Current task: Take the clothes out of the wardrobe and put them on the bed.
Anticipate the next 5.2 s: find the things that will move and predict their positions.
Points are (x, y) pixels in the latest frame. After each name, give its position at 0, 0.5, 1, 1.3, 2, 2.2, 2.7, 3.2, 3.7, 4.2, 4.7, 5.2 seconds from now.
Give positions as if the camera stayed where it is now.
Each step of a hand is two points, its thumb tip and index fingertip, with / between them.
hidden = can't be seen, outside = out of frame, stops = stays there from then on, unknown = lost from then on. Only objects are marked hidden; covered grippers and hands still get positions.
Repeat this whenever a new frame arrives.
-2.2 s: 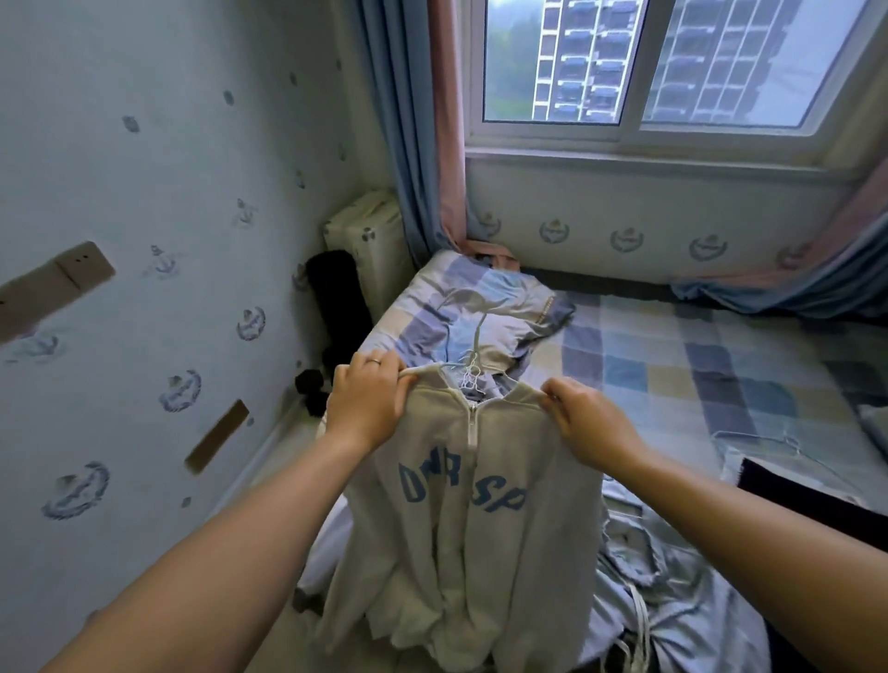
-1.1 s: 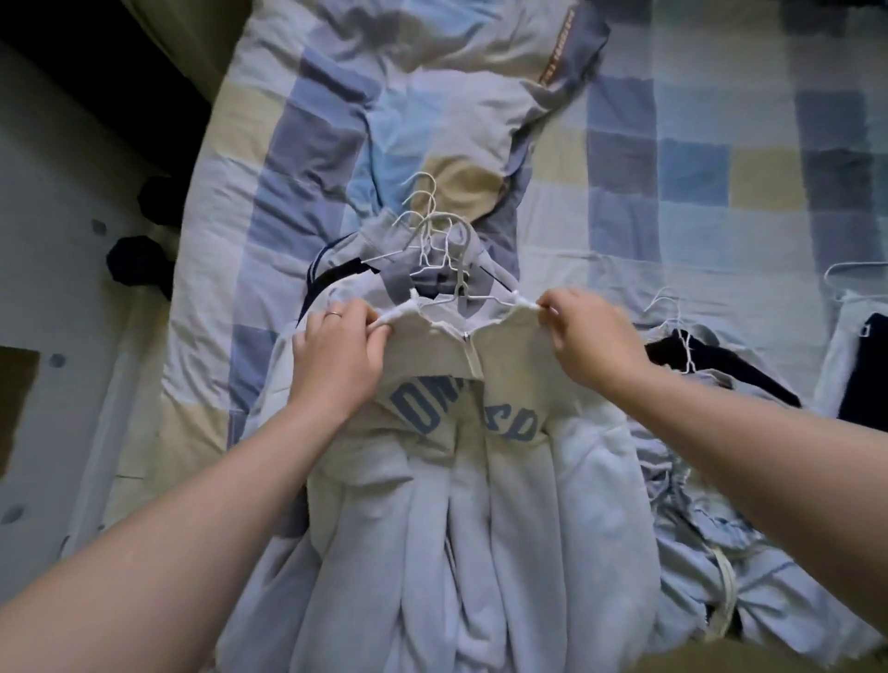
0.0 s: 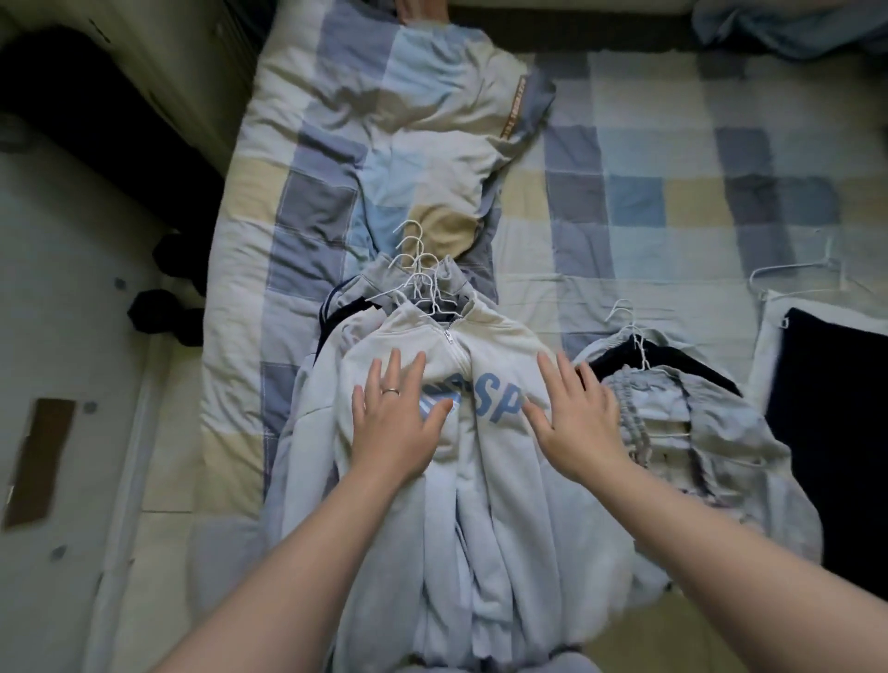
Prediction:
left hand: (443, 395)/(417, 349) (603, 551)/(572, 449) outside outside unknown
right hand: (528, 397)/(544, 352) (722, 608)/(781, 535) outside unknown

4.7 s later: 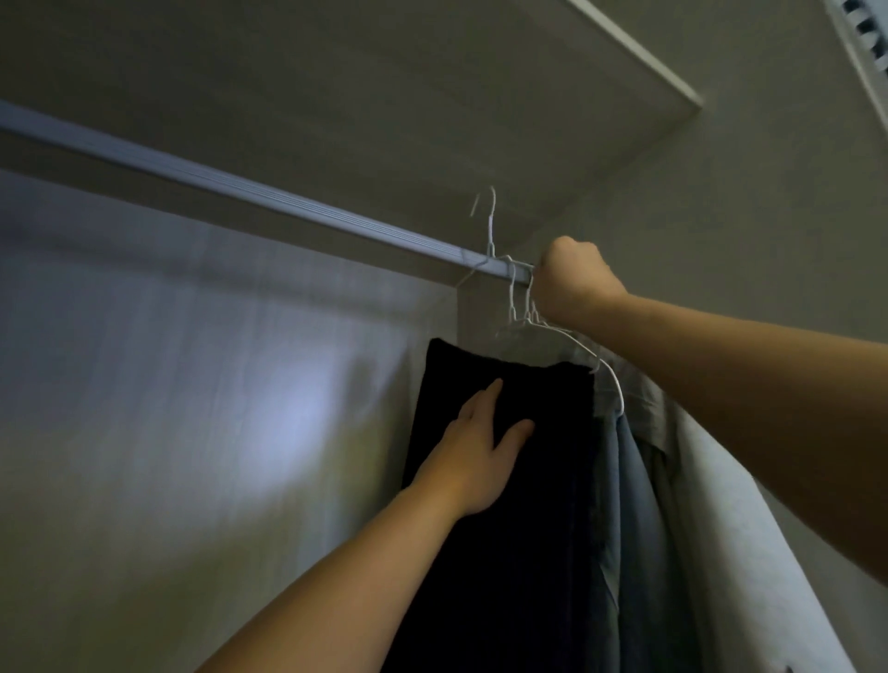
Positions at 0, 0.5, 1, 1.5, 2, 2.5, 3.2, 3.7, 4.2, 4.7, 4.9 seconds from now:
black trousers on a hanger: (499, 534) (591, 584) outside hidden hidden hidden hidden hidden hidden hidden hidden
left hand: (528, 417)/(497, 375) (536, 373)/(503, 323) outside unknown
right hand: (550, 281)/(551, 283) (688, 299)/(681, 312) outside unknown

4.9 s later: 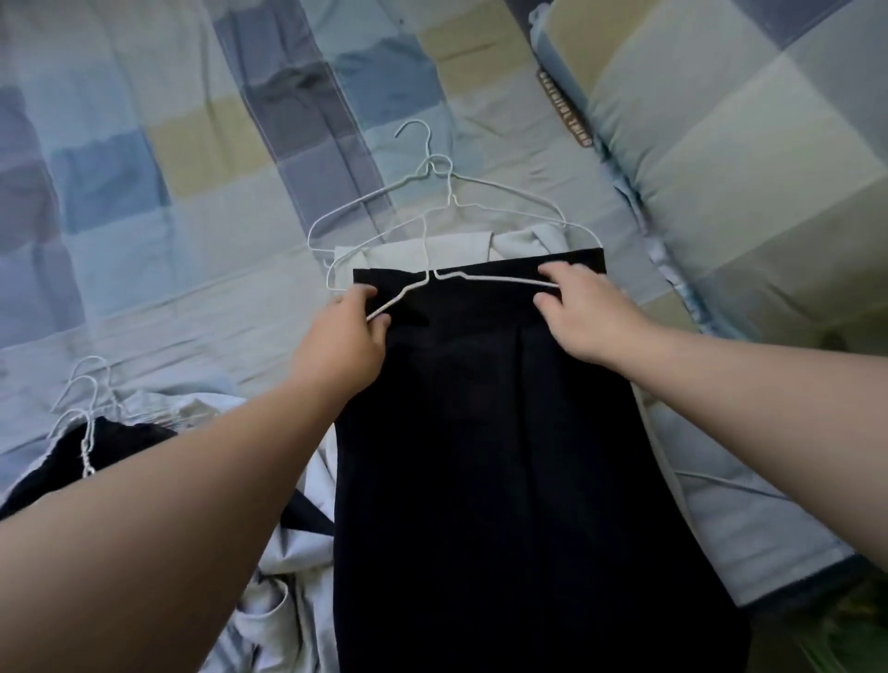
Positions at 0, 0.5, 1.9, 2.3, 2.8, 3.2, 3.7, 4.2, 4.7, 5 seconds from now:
black trousers on a hanger: (506, 486) (561, 631) stops
left hand: (383, 314)/(370, 293) (420, 512)/(383, 405) unknown
right hand: (537, 292)/(542, 269) (629, 509)/(620, 386) unknown

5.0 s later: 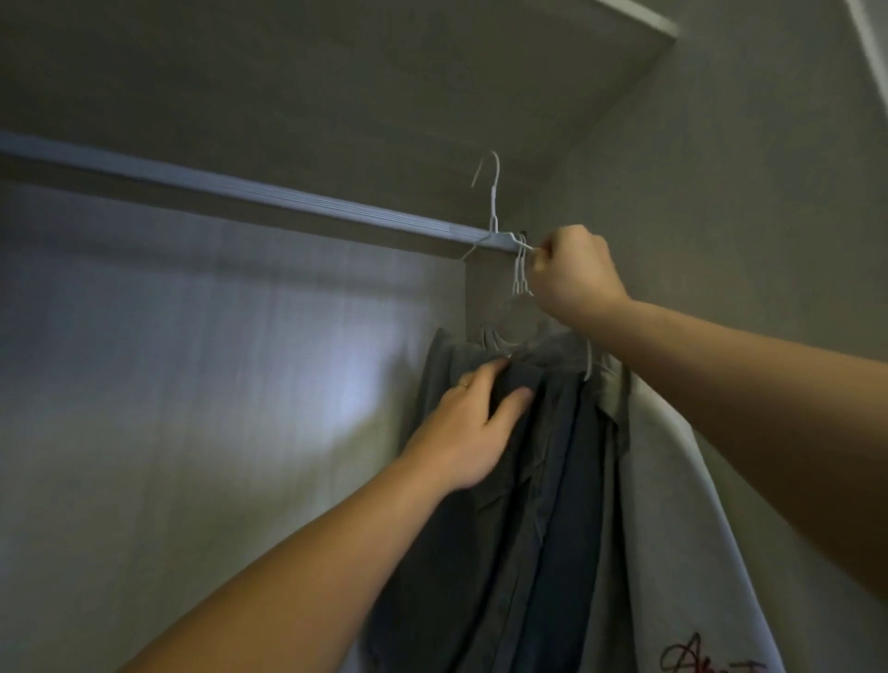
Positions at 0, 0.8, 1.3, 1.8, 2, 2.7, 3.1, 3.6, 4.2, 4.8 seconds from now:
gray jeans on a hanger: (506, 506) outside hidden hidden hidden hidden hidden hidden hidden hidden
left hand: (526, 384)/(507, 351) (626, 371)/(616, 359) unknown
right hand: (546, 255)/(548, 274) outside unknown

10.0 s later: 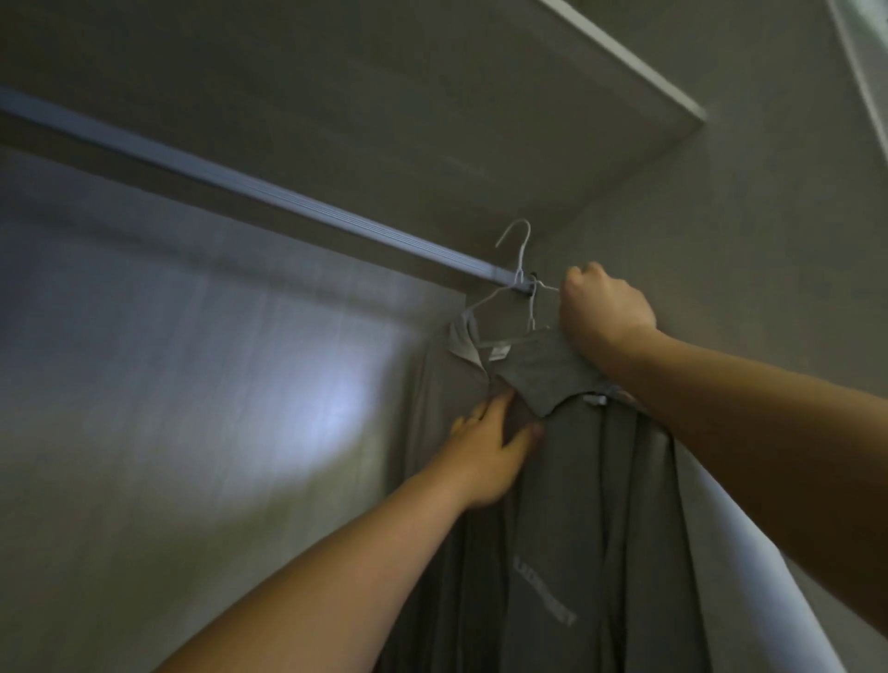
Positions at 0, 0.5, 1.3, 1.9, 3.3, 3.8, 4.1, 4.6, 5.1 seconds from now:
light gray collared zip jacket on a hanger: (541, 541) (591, 572) hidden hidden hidden hidden hidden hidden hidden
left hand: (536, 424)/(510, 380) (508, 340)/(474, 299) outside unknown
right hand: (580, 291)/(580, 288) (664, 277)/(677, 283) unknown

